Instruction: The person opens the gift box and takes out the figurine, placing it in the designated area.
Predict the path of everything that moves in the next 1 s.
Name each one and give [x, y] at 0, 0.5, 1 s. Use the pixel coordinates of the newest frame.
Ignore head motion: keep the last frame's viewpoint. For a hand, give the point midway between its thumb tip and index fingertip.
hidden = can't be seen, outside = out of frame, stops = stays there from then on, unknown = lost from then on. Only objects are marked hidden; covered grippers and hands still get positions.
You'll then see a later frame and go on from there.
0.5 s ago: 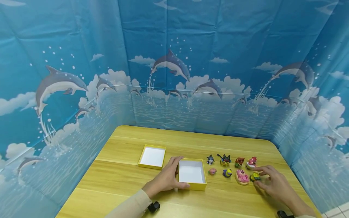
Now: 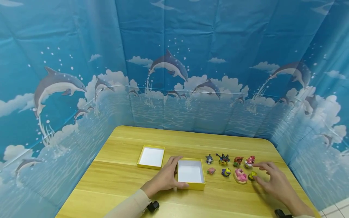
right hand: [258, 172] [256, 170] [249, 169]

